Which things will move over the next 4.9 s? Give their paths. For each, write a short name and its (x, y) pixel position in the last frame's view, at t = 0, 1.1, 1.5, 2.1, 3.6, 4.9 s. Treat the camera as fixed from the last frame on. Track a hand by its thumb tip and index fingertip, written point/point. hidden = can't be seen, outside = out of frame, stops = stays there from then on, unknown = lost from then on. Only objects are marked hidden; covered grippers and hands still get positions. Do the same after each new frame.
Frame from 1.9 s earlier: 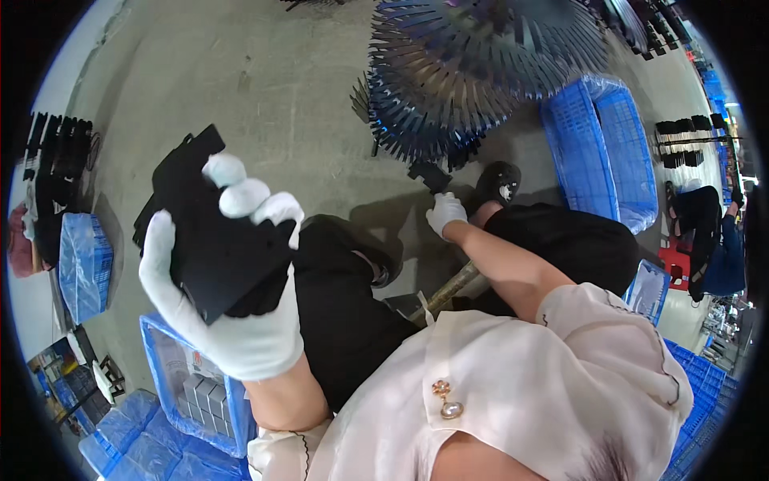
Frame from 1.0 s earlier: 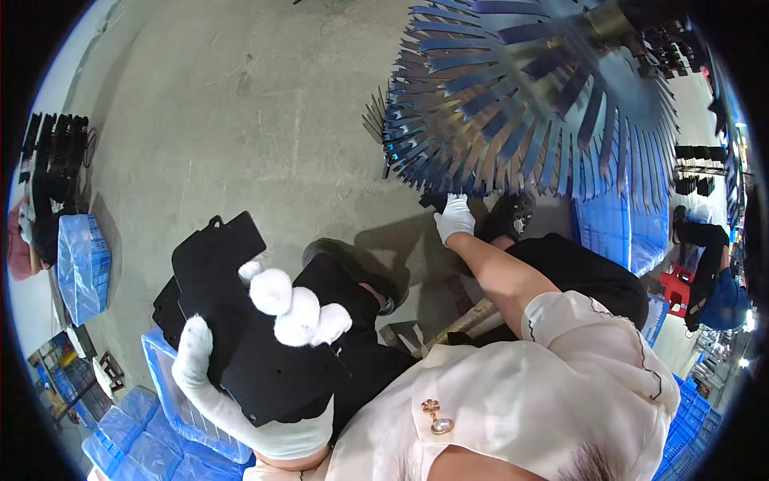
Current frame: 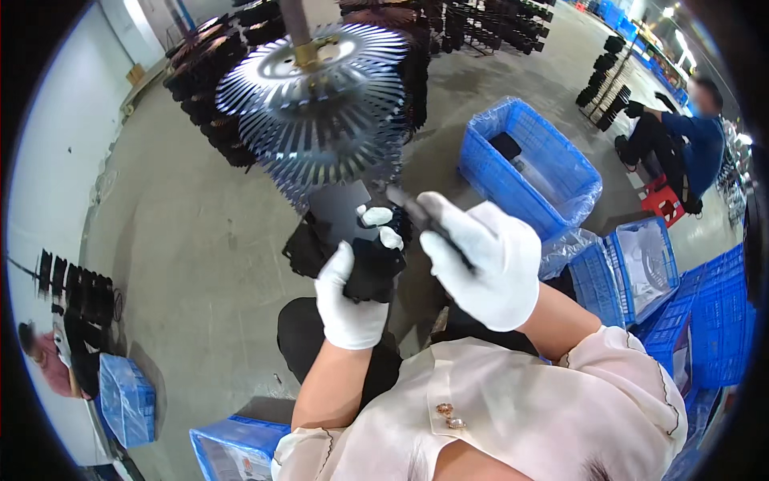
stack of flat black plates: (344, 240) (473, 237) (491, 246) (496, 262) (493, 242) (494, 233)
single flat black plate: (421, 219) (482, 228) hidden hidden hidden hidden
left hand: (339, 246)/(359, 213) (478, 236)/(500, 244) (491, 251)/(501, 244) (494, 244)/(519, 258) (492, 230)/(486, 210) (460, 200)/(472, 208)
right hand: (433, 241)/(424, 199) (470, 255)/(474, 197) (525, 185)/(505, 183) (504, 223)/(507, 228) (504, 263)/(492, 258) (488, 253)/(507, 229)

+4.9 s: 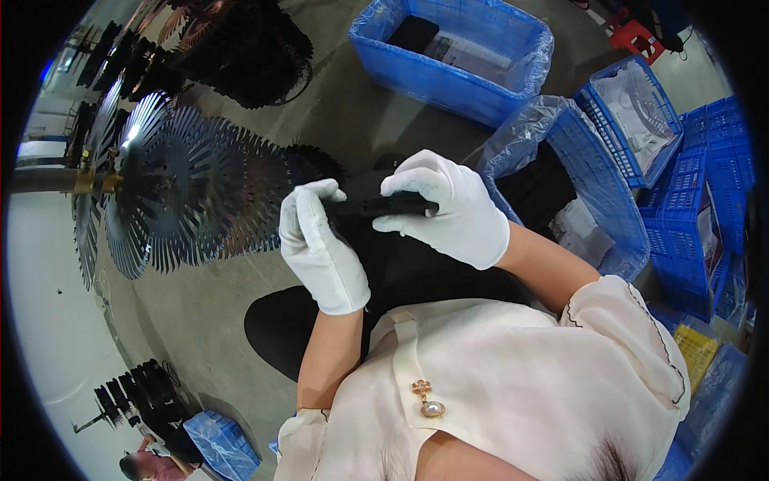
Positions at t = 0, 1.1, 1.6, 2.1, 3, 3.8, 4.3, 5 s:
stack of flat black plates: (375, 202) (363, 203) (367, 206) (363, 212) (355, 200) (349, 212) (350, 222) (336, 225)
left hand: (303, 192)/(330, 185) (358, 227)/(335, 194) (304, 217)/(338, 194) (299, 215)/(334, 194) (302, 229)/(320, 199) (334, 234)/(317, 206) (311, 256)/(308, 214) (300, 219)/(317, 218)
right hand: (385, 225)/(390, 189) (415, 200)/(417, 161) (422, 203)/(421, 184) (406, 233)/(405, 206) (448, 234)/(473, 224) (373, 258)/(372, 250) (386, 189)/(369, 175) (357, 233)/(349, 208)

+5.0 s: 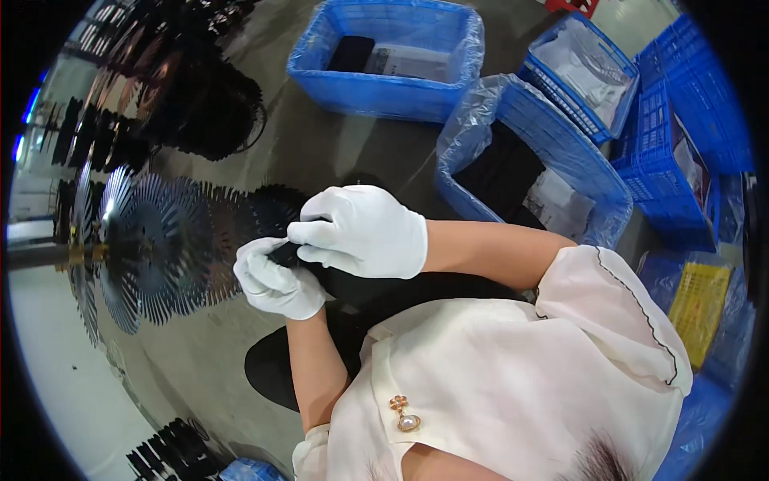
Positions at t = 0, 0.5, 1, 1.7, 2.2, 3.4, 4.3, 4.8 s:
stack of flat black plates: (291, 253) (318, 204) (349, 182) (436, 166) (539, 211) (528, 222) hidden hidden
tiered metal rack with spiked discs: (180, 247) (180, 247) (180, 247) (180, 247) (180, 247) (180, 247) (180, 247) (215, 225)
left hand: (260, 254)/(276, 250) (202, 198)/(232, 151) (318, 150)/(308, 139) (435, 148)/(402, 138) (358, 143)/(353, 132) (419, 180)/(420, 167) (249, 305)/(258, 296) (218, 280)/(226, 267)
right hand: (310, 256)/(295, 235) (336, 175)/(326, 162) (380, 155)/(361, 167) (437, 182)/(442, 164) (544, 218)/(546, 209) (537, 201)/(536, 207) (288, 138)/(276, 141) (255, 167)/(272, 175)

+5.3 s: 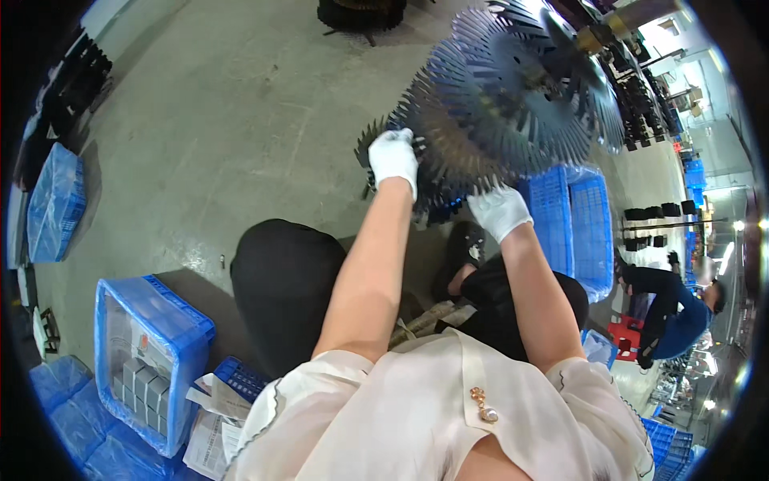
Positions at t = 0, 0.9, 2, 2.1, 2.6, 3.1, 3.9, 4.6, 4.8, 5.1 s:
tiered metal rack with spiked discs: (481, 126) (486, 124) (460, 140) stops
left hand: (409, 129)/(411, 131) (476, 186)/(478, 186) (541, 283)/(536, 283) (543, 298)/(535, 300) (451, 210)/(470, 220) (384, 233)/(396, 245) (379, 215)/(404, 213) (387, 212)/(403, 201) stops
right hand: (476, 206)/(475, 200) (509, 172)/(511, 164) (537, 208)/(515, 213) (534, 213)/(510, 204) (449, 274)/(459, 263) (428, 263)/(426, 253) (418, 213)/(425, 209) (425, 231)/(416, 204) (429, 227)/(416, 203) (429, 224)/(415, 206)

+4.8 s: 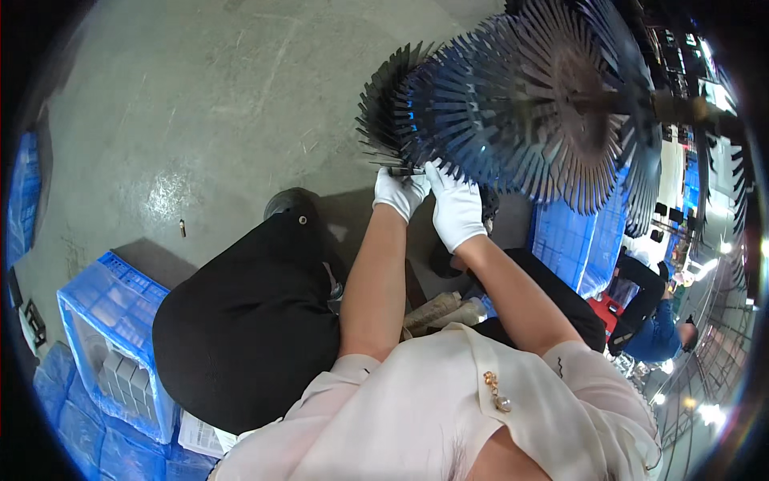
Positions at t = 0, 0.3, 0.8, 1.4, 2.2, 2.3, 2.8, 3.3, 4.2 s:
small stack of flat black plates: (405, 172) (402, 173) (398, 170) (397, 167) (395, 177) (390, 175) (392, 164) (392, 160) (385, 156)
left hand: (391, 160)/(413, 151) (384, 159)/(411, 148) (374, 162)/(399, 151) (380, 154)/(403, 143) (373, 166)/(395, 161) (367, 164)/(389, 157) (370, 152)/(391, 145) (370, 150)/(394, 139) (378, 145)/(393, 139)
right hand: (445, 195)/(432, 162) (445, 191)/(429, 164) (440, 186)/(428, 154) (436, 185)/(423, 155) (440, 184)/(428, 154) (437, 184)/(427, 153) (430, 183)/(420, 151) (428, 177)/(418, 149) (427, 166)/(420, 145)

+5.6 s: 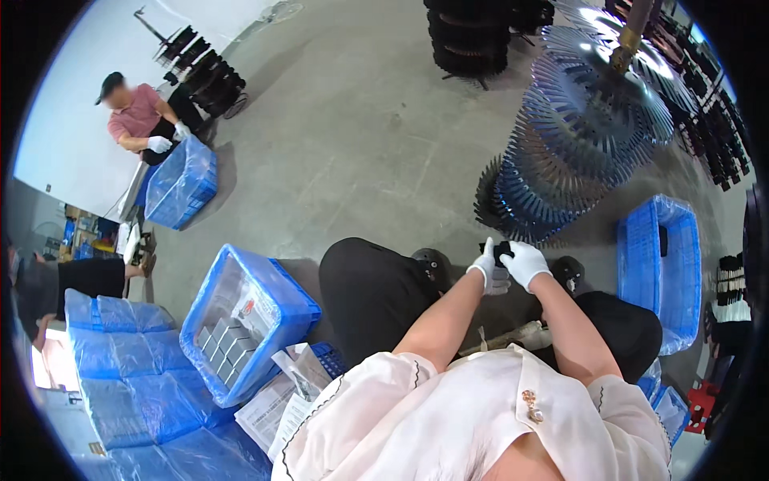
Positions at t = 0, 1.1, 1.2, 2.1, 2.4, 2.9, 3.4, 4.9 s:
small stack of flat black plates: (501, 251) (507, 242) (502, 236) (492, 223) (489, 213) (476, 212) (456, 236) (492, 229)
left hand: (491, 237)/(507, 269) (518, 263)/(498, 238) (512, 252)/(491, 239) (509, 217)/(503, 226) (477, 189)/(486, 200) (449, 188)/(473, 196) (459, 215)/(457, 225) (504, 231)/(481, 218)
right hand: (503, 257)/(510, 251) (502, 250)/(505, 249) (498, 241)/(502, 236) (485, 260)/(480, 265) (467, 281)/(473, 274) (478, 297)/(478, 296) (497, 273)/(491, 270) (509, 237)/(510, 218)

